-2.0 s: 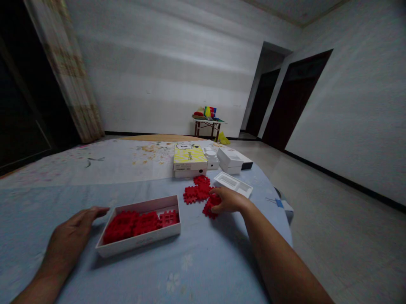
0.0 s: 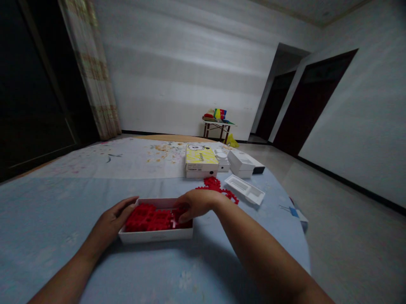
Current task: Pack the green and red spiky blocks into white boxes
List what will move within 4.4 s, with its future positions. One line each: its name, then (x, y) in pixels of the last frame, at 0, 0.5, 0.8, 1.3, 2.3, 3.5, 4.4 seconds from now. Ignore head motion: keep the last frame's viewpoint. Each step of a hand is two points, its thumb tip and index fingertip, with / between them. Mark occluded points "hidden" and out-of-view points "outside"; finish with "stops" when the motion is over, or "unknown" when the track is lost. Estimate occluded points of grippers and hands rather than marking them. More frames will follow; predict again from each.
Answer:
red spiky block with round hole: (230, 197) (229, 196) (228, 196) (221, 204) (221, 208) (184, 212) (183, 215)
left hand: (137, 205)/(139, 198) (138, 205)/(140, 200) (137, 204)/(139, 202) (136, 204)/(138, 202) (137, 204)/(139, 204) (135, 205)/(140, 203) (142, 215)/(141, 210)
right hand: (181, 225)/(174, 212) (217, 188)/(213, 182) (227, 201)/(222, 194) (224, 213)/(222, 195) (224, 222)/(214, 197) (182, 223)/(174, 201) (193, 196)/(189, 188)

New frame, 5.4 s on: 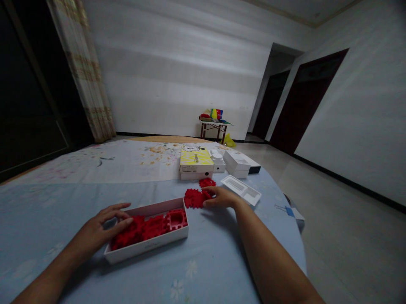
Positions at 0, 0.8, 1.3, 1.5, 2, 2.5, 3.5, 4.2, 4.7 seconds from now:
red spiky block: (205, 196) (199, 198) (199, 199) (201, 197) (201, 189) (194, 195) (202, 205) (186, 195) (173, 208)
left hand: (131, 221)/(128, 222) (133, 235)/(134, 215) (129, 228)/(130, 213) (130, 240)/(133, 216) (124, 241)/(130, 217) (126, 243)/(137, 214) unknown
right hand: (204, 206)/(201, 190) (196, 214)/(194, 191) (198, 211)/(195, 191) (202, 207)/(198, 186) (199, 195)/(199, 178) (190, 201)/(190, 187) (204, 205)/(208, 209) (190, 195)/(184, 194) (177, 206)/(172, 196)

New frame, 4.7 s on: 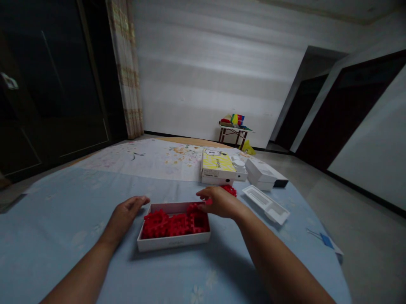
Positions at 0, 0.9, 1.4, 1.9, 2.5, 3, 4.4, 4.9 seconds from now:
red spiky block: (212, 203) (212, 203) (213, 203) (218, 202) (218, 208) (218, 197) (182, 207) (182, 207)
left hand: (147, 198)/(150, 202) (159, 209)/(163, 204) (161, 209)/(163, 205) (161, 209)/(163, 205) (161, 208)/(162, 205) (162, 208)/(164, 206) (161, 210)/(163, 203) (159, 203)/(161, 207)
right hand: (201, 207)/(196, 196) (212, 196)/(207, 190) (215, 212)/(210, 197) (222, 211)/(217, 193) (219, 214)/(215, 206) (219, 193)/(215, 190) (217, 187)/(215, 184) (236, 184)/(234, 181)

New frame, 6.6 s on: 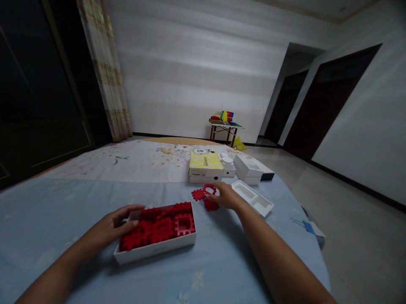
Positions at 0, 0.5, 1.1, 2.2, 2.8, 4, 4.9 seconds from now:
red spiky block with round hole: (210, 191) (198, 195) (199, 194) (203, 189) (153, 197) (144, 211) (143, 217)
red spiky block: (199, 194) (199, 194) (196, 198) (203, 192) (148, 208) (124, 205) (123, 205)
left hand: (139, 220)/(145, 209) (138, 222)/(144, 206) (138, 223)/(146, 214) (137, 224)/(144, 212) (136, 226)/(143, 205) (116, 207)/(120, 203) (115, 208)/(116, 206)
right hand: (208, 198)/(206, 188) (195, 200)/(201, 194) (195, 193)/(199, 195) (208, 188)/(207, 187) (159, 199)/(151, 192) (143, 211)/(140, 209) (150, 213)/(142, 207)

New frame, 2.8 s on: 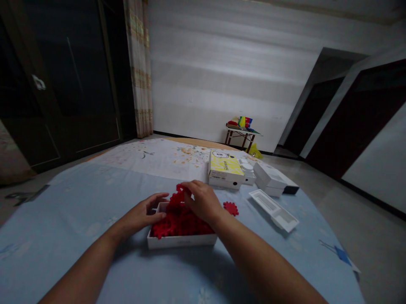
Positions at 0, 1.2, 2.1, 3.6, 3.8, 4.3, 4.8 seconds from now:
red spiky block with round hole: (182, 191) (174, 202) (171, 208) (168, 209) (168, 209) hidden hidden
red spiky block: (176, 200) (156, 194) (154, 194) (162, 193) (170, 197) (165, 209) (166, 209)
left hand: (166, 214)/(170, 197) (151, 195)/(153, 192) (150, 195)/(149, 194) (157, 196)/(157, 193) (159, 209)/(161, 193) (161, 219)/(166, 199) (161, 217)/(167, 199)
right hand: (187, 194)/(180, 186) (173, 202)/(170, 199) (177, 205)/(170, 199) (168, 193)/(166, 190) (176, 197)/(174, 194) (171, 209)/(170, 205) (175, 206)/(170, 206)

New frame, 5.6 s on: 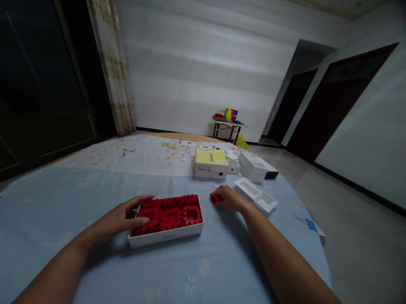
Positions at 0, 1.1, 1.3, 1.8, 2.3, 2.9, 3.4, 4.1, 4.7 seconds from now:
red spiky square block: (216, 198) (217, 191) (200, 185) (173, 203) stops
white plastic tray insert: (256, 194) (256, 194) (256, 194) (256, 194) (256, 194) (256, 194) (253, 192) (253, 191) (237, 193)
left hand: (146, 219)/(154, 198) (141, 200)/(144, 194) (141, 199)/(144, 194) (142, 199)/(145, 194) (143, 201)/(146, 197) (150, 201)/(150, 194) (173, 203)/(175, 203) (177, 201)/(177, 201) (139, 194)/(140, 198)
right hand: (216, 205)/(211, 197) (217, 187)/(215, 189) (204, 184)/(199, 183) (170, 204)/(170, 202) (177, 205)/(174, 207) (243, 186)/(241, 182) (248, 198)/(253, 188) (250, 198)/(256, 187) (239, 205)/(240, 187)

